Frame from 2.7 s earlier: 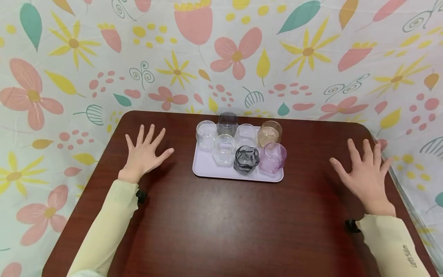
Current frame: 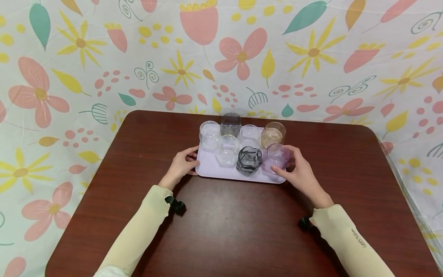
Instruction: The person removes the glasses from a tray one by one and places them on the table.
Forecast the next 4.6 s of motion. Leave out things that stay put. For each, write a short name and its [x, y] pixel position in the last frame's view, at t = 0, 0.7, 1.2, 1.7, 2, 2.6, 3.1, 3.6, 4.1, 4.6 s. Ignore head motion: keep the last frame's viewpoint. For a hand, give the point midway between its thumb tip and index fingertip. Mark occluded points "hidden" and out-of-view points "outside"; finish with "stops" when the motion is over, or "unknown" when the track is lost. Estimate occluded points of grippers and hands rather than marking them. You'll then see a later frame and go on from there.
pink glass: [276, 159] [289, 158] [303, 153] [305, 139] [303, 131] [298, 123] stops
right hand: [286, 158] [299, 157] [314, 152] [317, 138] [314, 129] [308, 121] [308, 119] [308, 118] [312, 123] [313, 128]

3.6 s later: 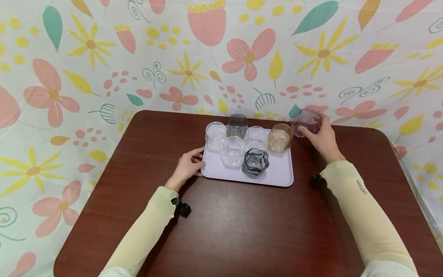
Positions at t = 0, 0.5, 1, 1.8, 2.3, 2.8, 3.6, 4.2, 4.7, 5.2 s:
amber glass: [280, 138] [280, 138] [280, 138] [280, 138] [280, 138] [280, 138] [284, 140] [302, 141] [318, 144] [331, 143]
right hand: [317, 120] [321, 125] [322, 131] [302, 139] [293, 136] [290, 135] [294, 137] [312, 138] [329, 141] [343, 141]

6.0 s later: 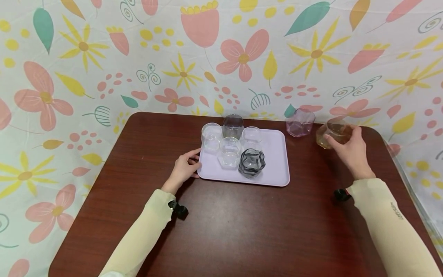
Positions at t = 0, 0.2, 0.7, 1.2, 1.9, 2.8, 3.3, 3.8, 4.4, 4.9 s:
amber glass: [333, 134] [331, 130] [327, 126] stops
right hand: [345, 130] [343, 126] [338, 122] [334, 120] [336, 119] [348, 129] [341, 136] [335, 143] [331, 152] [323, 159]

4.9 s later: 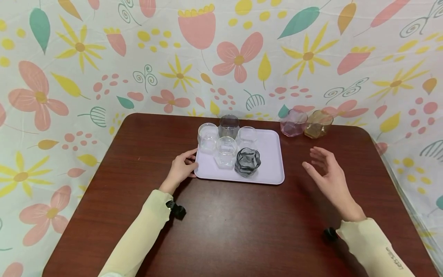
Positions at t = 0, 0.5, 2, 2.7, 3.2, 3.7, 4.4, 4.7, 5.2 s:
right hand: [316, 157] [308, 162] [275, 165] [265, 163] [261, 164] [259, 161] [257, 160] [258, 160] [262, 163]

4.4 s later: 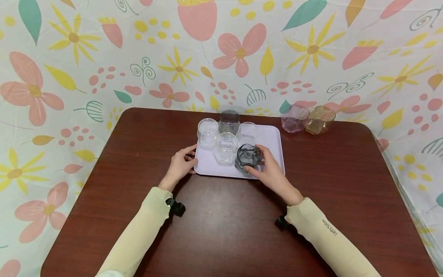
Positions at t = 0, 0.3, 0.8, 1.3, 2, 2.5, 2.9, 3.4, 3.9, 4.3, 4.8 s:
dark wavy glass: [248, 158] [249, 158] [253, 161] [261, 161] [274, 159] [286, 156] [293, 154] [301, 150] [313, 144] [325, 141] [341, 138]
right hand: [258, 157] [258, 157] [263, 160] [272, 161] [285, 158] [297, 156] [305, 153] [315, 148] [326, 142] [339, 139] [354, 135]

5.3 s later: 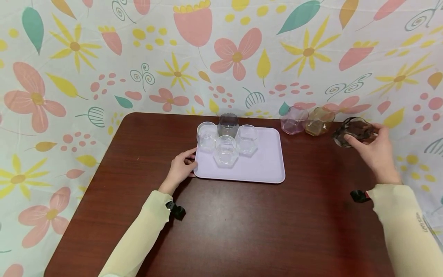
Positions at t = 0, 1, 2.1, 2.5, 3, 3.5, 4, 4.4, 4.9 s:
dark wavy glass: [353, 132] [350, 125] [342, 125] stops
right hand: [366, 130] [364, 121] [354, 122] [356, 124] [352, 131] [334, 139] [309, 142] [291, 144] [269, 142]

